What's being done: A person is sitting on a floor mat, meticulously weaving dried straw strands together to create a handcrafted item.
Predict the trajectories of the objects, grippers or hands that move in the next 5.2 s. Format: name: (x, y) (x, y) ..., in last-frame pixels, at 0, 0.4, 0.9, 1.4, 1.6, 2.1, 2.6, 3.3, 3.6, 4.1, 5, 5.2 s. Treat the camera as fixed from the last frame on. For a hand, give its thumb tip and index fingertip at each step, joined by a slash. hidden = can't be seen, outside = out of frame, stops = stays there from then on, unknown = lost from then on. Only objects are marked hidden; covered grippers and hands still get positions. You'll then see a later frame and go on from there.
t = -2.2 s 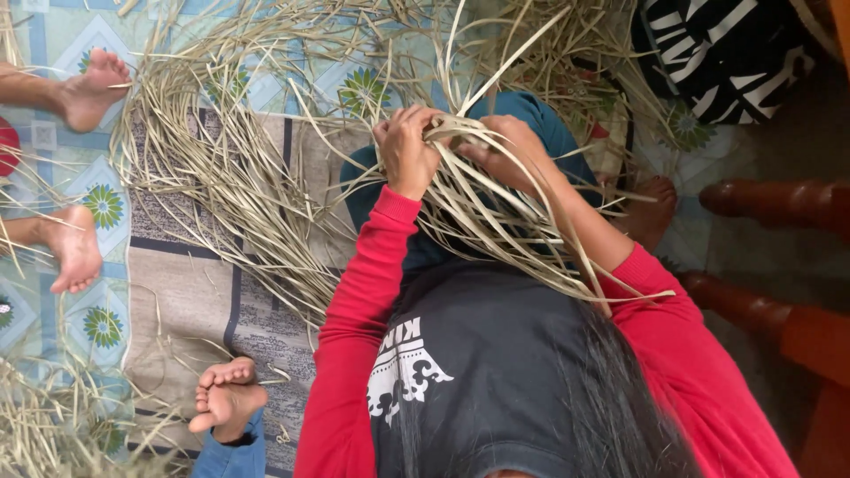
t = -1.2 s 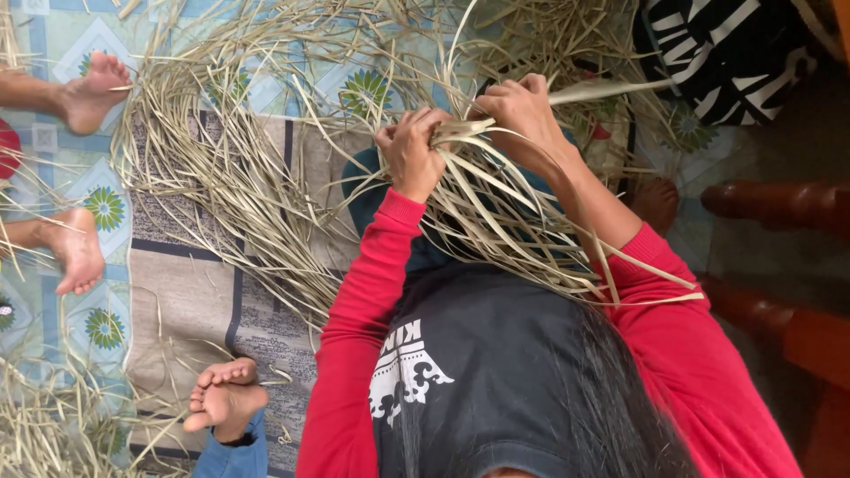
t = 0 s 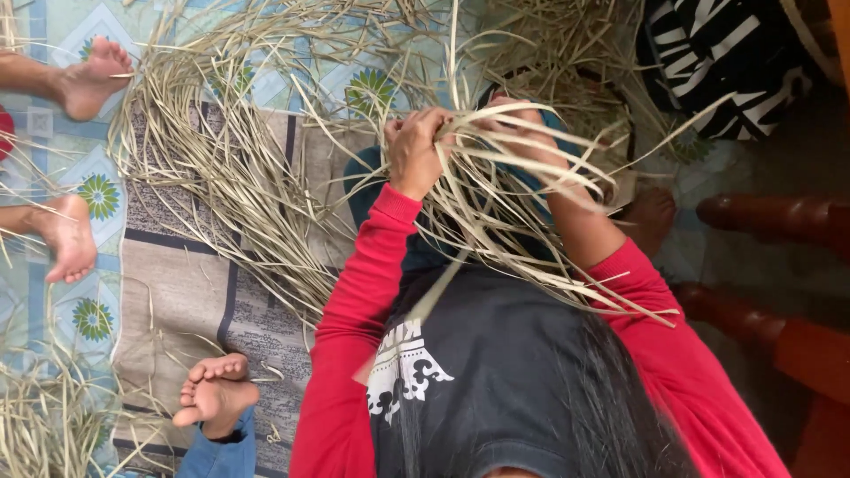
partly woven straw basket: (460, 143) (459, 145) (459, 147) (453, 146) (457, 148) (425, 161) (429, 151) (424, 158) (426, 157) (420, 160) (431, 144) (434, 144)
left hand: (454, 132)/(453, 121) (460, 144)/(456, 127) (466, 148)/(461, 137) (471, 142)/(472, 118) (464, 123)/(464, 107) (413, 70)/(410, 87) (436, 133)/(416, 112) (403, 159)/(396, 156) (405, 159)/(402, 155) (395, 157)/(394, 153) (406, 154)/(406, 149) (405, 156)/(406, 151)
right hand: (480, 118)/(480, 116) (473, 122)/(471, 109) (470, 133)/(467, 129) (469, 143)/(474, 141) (466, 141)/(478, 122) (450, 156)/(446, 128) (433, 156)/(422, 129) (411, 156)/(433, 136) (416, 154)/(428, 133) (396, 142)/(402, 137) (407, 173)/(413, 179) (413, 176)/(411, 178)

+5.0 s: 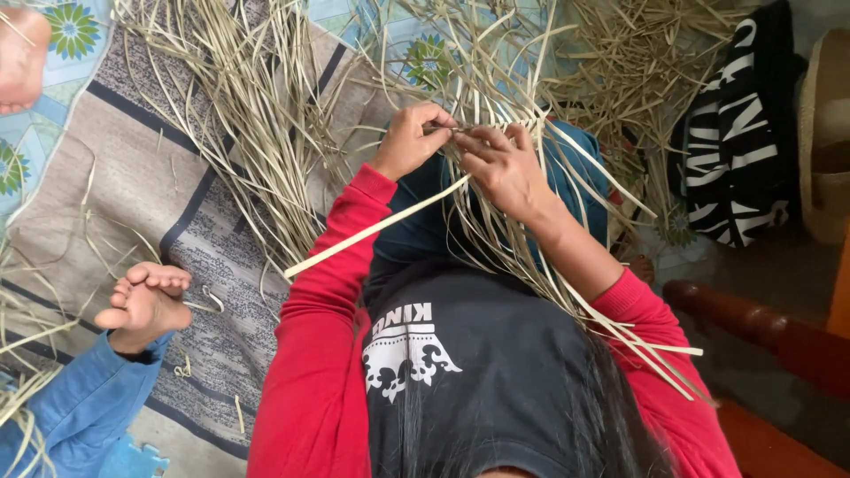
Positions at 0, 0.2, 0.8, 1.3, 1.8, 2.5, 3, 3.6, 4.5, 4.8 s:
partly woven straw basket: (489, 135) (493, 137) (492, 134) (500, 137) (492, 156) (496, 142) (493, 134) (499, 128) (494, 146) (499, 151)
left hand: (451, 134)/(454, 129) (451, 136)/(455, 131) (455, 133)/(456, 136) (470, 148)/(470, 149) (473, 146)/(473, 143) (466, 140)/(458, 144) (474, 130)/(461, 143) (478, 135)/(468, 140) (483, 138)/(472, 139) (475, 140)/(474, 130)
right hand: (463, 154)/(465, 162) (466, 159)/(462, 161) (472, 157)/(472, 163) (483, 143)/(477, 158) (474, 116)/(486, 119) (470, 183)/(474, 182) (481, 148)/(494, 141) (474, 155)/(485, 155) (482, 112)/(482, 108) (491, 133)/(489, 125)

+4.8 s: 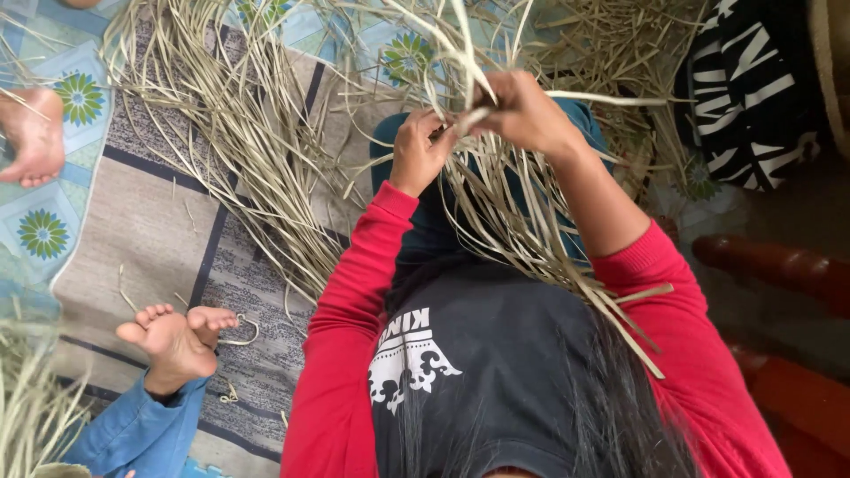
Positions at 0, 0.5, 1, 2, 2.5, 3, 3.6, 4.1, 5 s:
right hand: (466, 123)/(463, 115) (467, 151)/(471, 154) (477, 151)/(491, 145) (483, 144)/(493, 147) (476, 125)/(472, 127) (499, 80)/(499, 62) (479, 127)/(483, 112) (477, 106)/(478, 102) (524, 122)/(513, 92)

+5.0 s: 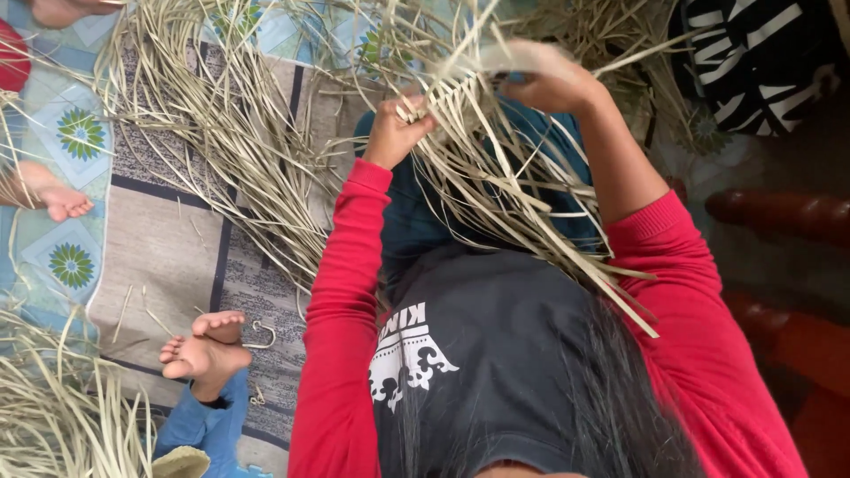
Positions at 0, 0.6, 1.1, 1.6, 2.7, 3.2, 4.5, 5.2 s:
partly woven straw basket: (458, 109) (463, 115) (452, 111) (461, 107) (479, 118) (471, 118) (483, 119) (468, 121)
left hand: (434, 123)/(430, 110) (439, 103)/(435, 99) (389, 57)/(408, 76) (425, 89)/(428, 82) (452, 118)/(463, 101) (458, 91)/(454, 91) (462, 114)/(454, 110) (443, 101)/(429, 101)
right hand: (508, 89)/(491, 59) (499, 108)/(502, 94) (515, 51)/(505, 65) (538, 6)/(514, 23) (502, 70)/(492, 57) (524, 106)/(512, 65) (502, 83)/(493, 66) (455, 108)/(466, 98)

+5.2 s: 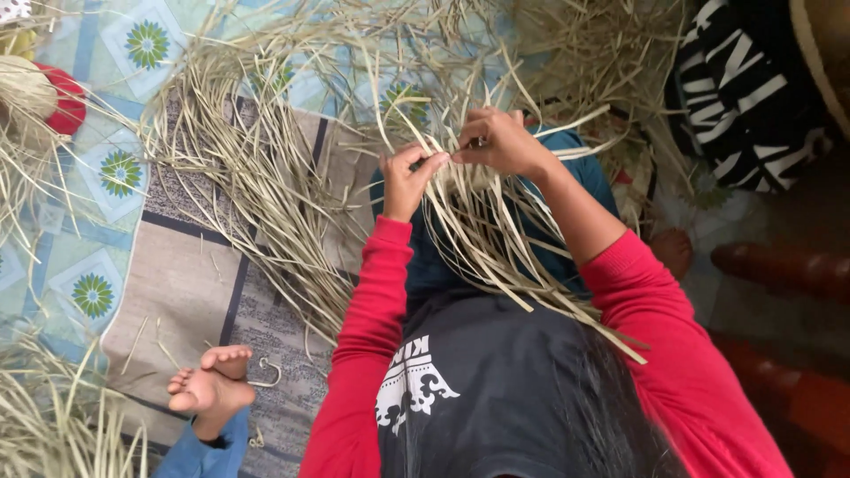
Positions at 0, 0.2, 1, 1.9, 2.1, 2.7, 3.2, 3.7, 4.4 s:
partly woven straw basket: (467, 173) (465, 180) (462, 174) (480, 181) (481, 178) (480, 173) (483, 161) stops
left hand: (445, 155)/(433, 155) (412, 158)/(375, 138) (423, 168)/(414, 160) (464, 191)/(459, 170) (457, 181)/(456, 162) (457, 184)/(455, 169) (464, 145)/(455, 145) (453, 147)/(454, 136) (465, 154)/(464, 146)
right hand: (455, 161)/(465, 153) (459, 160)/(467, 151) (461, 159)/(475, 153) (454, 162)/(477, 157) (463, 159)/(473, 156) (470, 123)/(482, 98) (520, 155)/(514, 120) (488, 121)/(485, 116) (488, 134)/(488, 123)

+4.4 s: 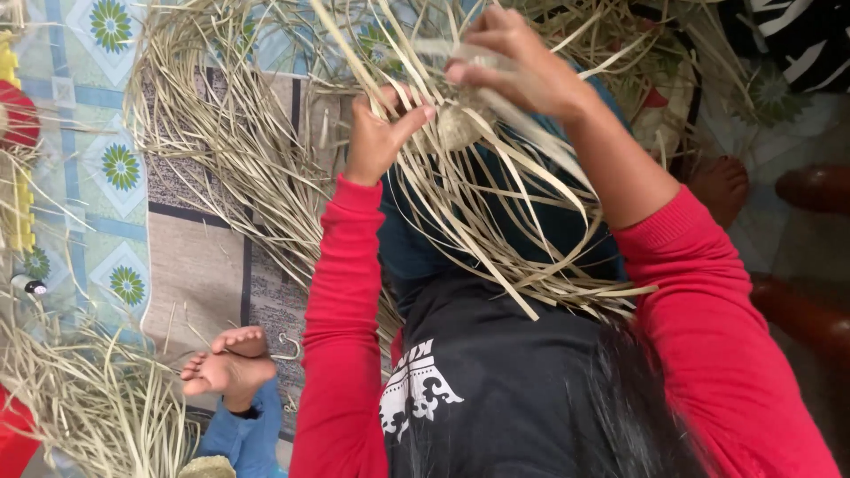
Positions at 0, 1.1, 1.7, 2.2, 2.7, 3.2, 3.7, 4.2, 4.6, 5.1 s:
partly woven straw basket: (454, 119) (504, 143) stops
long split straw strand: hidden hidden hidden outside (625, 97) (585, 43) (532, 54) (547, 19) (546, 22) (537, 41)
left hand: (429, 113)/(427, 102) (388, 205)/(436, 188) outside (652, 185)/(696, 150) (465, 41)/(504, 1) (479, 124)/(496, 113) (362, 173)/(377, 187) (379, 186)/(384, 180) (382, 197)/(389, 203) (367, 212)/(373, 213)

